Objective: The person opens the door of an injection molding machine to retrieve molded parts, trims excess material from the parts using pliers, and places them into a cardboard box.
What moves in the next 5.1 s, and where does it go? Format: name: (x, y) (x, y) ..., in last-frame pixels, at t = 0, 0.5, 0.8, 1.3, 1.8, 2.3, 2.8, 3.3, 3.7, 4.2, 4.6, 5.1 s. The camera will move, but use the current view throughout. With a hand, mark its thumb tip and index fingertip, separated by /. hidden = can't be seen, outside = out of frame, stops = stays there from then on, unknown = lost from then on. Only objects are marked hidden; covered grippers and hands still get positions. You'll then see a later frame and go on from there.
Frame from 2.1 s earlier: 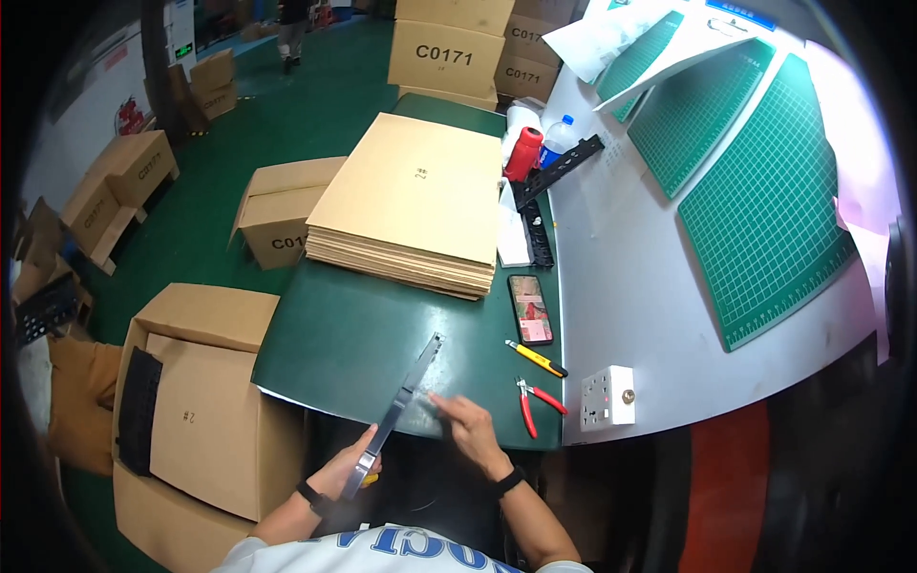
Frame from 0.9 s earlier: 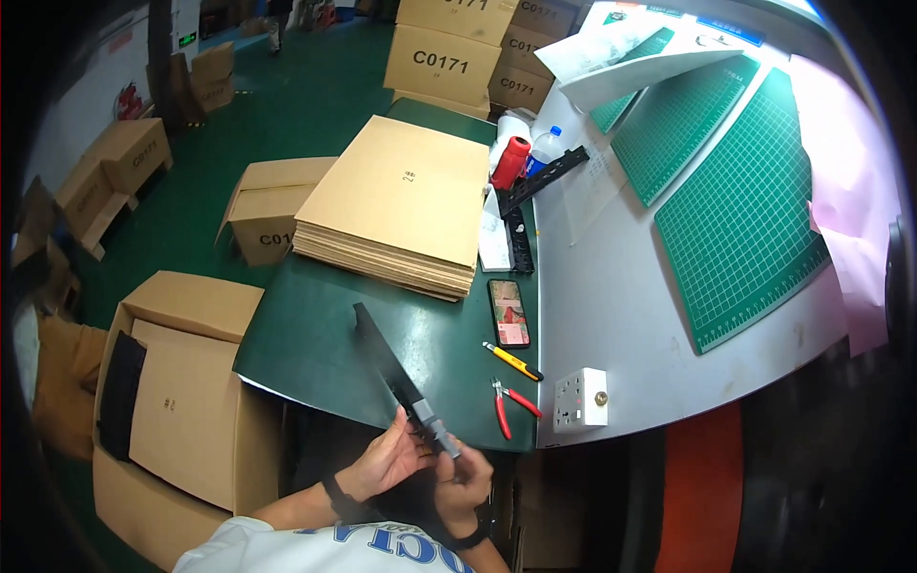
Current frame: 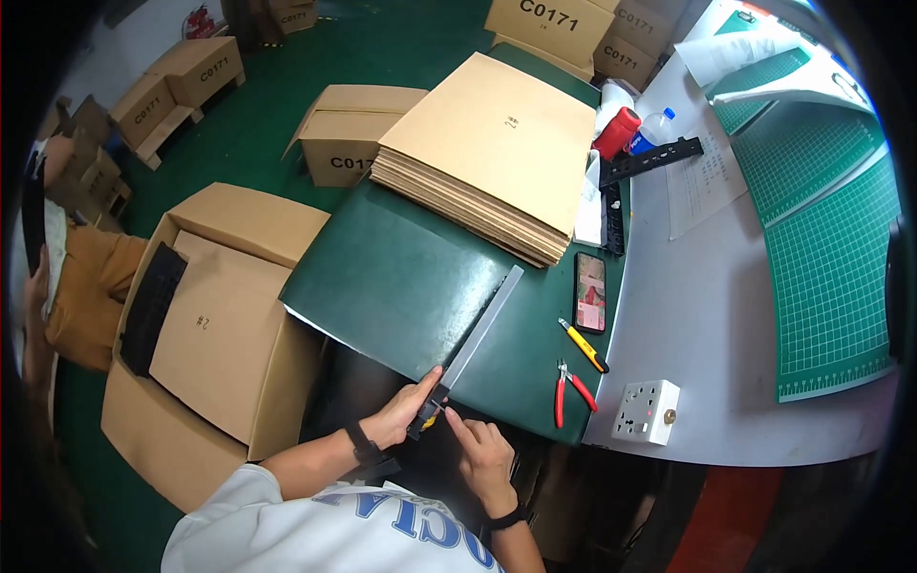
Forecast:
black perforated plastic strip: (468, 348) (469, 348) (470, 344) (471, 344) (442, 393) (449, 365) (445, 371) (437, 338) (443, 332) (443, 333) (443, 330) (462, 364)
dark-handled scraper tool: (447, 411) (490, 344) (514, 305) (451, 393) (523, 325) (416, 422) (491, 337) (450, 389) (416, 430) (414, 426) (475, 381) (540, 327)
left hand: (436, 366)/(442, 401) (436, 366)/(442, 401) (434, 364)/(442, 399) (433, 363)/(435, 398) (395, 410)/(388, 447) (411, 380)/(408, 416) (406, 386)/(401, 426) (407, 362)/(416, 396) (413, 355)/(421, 390) (412, 357)/(420, 391) (412, 352)/(421, 387) (416, 381)/(424, 414)
right hand: (472, 442)/(450, 411) (487, 410)/(469, 375) (529, 351)/(521, 306) (474, 418)/(453, 388) (530, 359)/(521, 325) (443, 450)/(416, 421) (507, 378)/(496, 338) (506, 395)/(499, 360) (441, 453)/(421, 431) (443, 446)/(419, 424) (469, 424)/(455, 397) (537, 340)/(564, 317)

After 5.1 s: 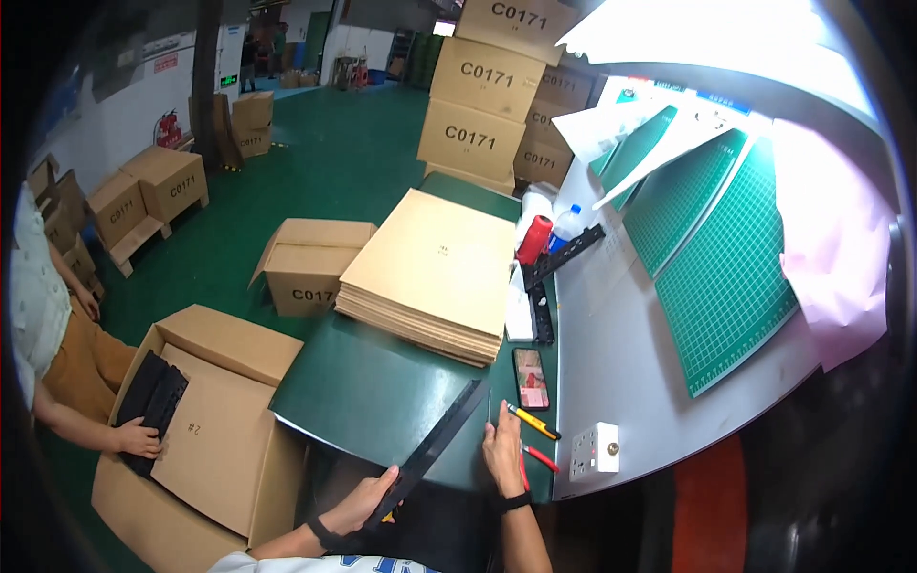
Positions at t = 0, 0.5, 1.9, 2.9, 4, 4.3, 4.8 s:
black perforated plastic strip: (428, 451) (414, 471) (163, 415) (158, 428) stops
dark-handled scraper tool: (490, 413) hidden (419, 447) (416, 446) stops
left hand: (393, 468)/(404, 496) (373, 465)/(383, 483) (171, 422)/(170, 416) (169, 435)/(155, 402) (366, 443)/(362, 419) (412, 452)/(413, 432) (424, 432)/(412, 403)
right hand: (490, 424)/(508, 401) (446, 459)/(444, 433) (407, 448)/(421, 429) stops

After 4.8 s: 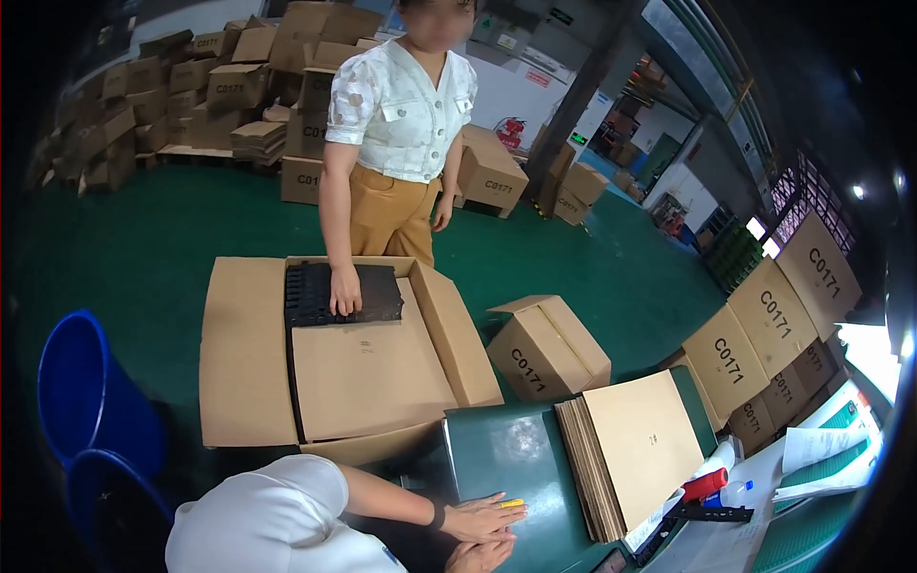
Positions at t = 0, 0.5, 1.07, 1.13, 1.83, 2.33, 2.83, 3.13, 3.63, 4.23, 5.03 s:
dark-handled scraper tool: (492, 536) (492, 536) outside outside outside outside outside outside outside hidden hidden
left hand: (509, 538)/(525, 514) (477, 486)/(494, 474) (387, 306)/(375, 284) (388, 307)/(376, 287) (398, 315)/(390, 286) (391, 307)/(388, 281) unknown
right hand: (479, 535)/(505, 529) (484, 535)/(504, 531) (482, 538)/(503, 533) (482, 539)/(503, 533) (482, 543)/(504, 533) (476, 537)/(499, 530) (485, 555)/(512, 550) unknown

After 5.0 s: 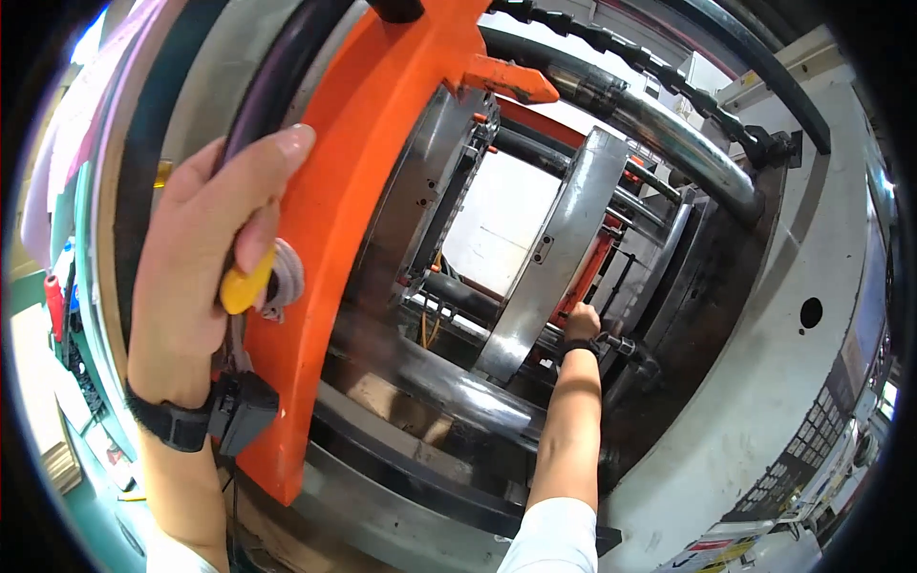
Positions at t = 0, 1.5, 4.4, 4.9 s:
orange sliding machine door with window: (272, 215) (275, 245) hidden hidden
left hand: (294, 132)/(265, 205) (342, 151)/(312, 206) unknown
right hand: (573, 312)/(572, 314) (565, 509)/(577, 457) outside/(357, 528) outside/(326, 535)

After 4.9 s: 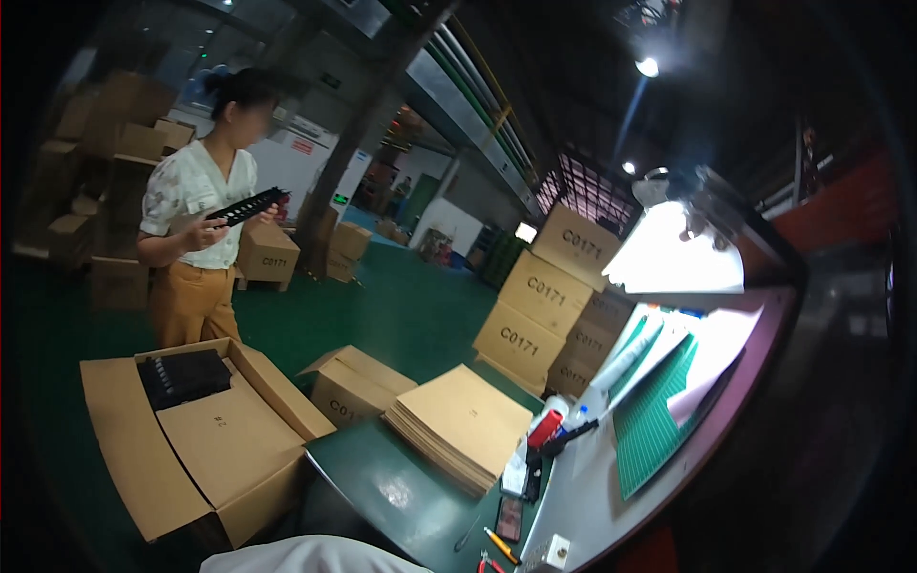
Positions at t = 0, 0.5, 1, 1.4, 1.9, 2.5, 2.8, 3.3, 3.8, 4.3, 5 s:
black perforated plastic strip: hidden hidden hidden hidden hidden (436, 532) (466, 506) (446, 494) (446, 495) (452, 493) (453, 493)
right hand: outside outside (439, 546)/(453, 550) unknown

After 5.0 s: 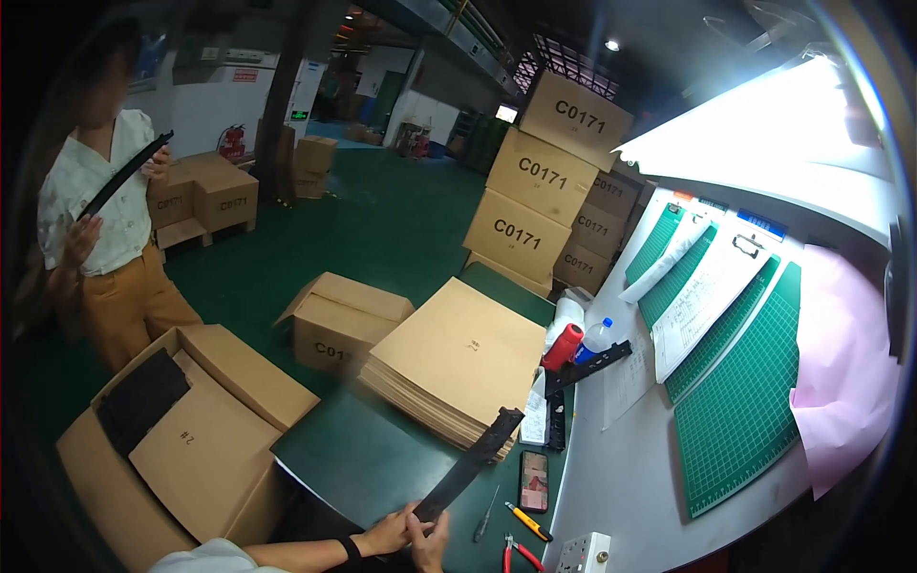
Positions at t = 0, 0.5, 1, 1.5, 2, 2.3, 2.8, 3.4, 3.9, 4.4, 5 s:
black perforated plastic strip: (468, 467) (464, 467) (469, 466) (482, 465) (474, 462) (476, 470) (455, 476) (425, 521) (423, 533) (415, 530) (404, 529)
left hand: (425, 527)/(423, 500) (423, 526)/(415, 499) (428, 531)/(426, 506) (432, 524)/(432, 497) (427, 521)/(427, 495) (433, 530)/(430, 505) (419, 541)/(419, 528) outside outside (374, 556)/(383, 570) (370, 544)/outside
right hand: (408, 515)/(426, 511) (407, 515)/(425, 511) (410, 516)/(427, 512) (420, 511)/(451, 503) (413, 509)/(444, 501) (415, 515)/(431, 507) (434, 519)/(440, 508) (461, 505)/(432, 487) (481, 494)/(446, 483) (461, 497)/(443, 490) (423, 509)/(439, 488)

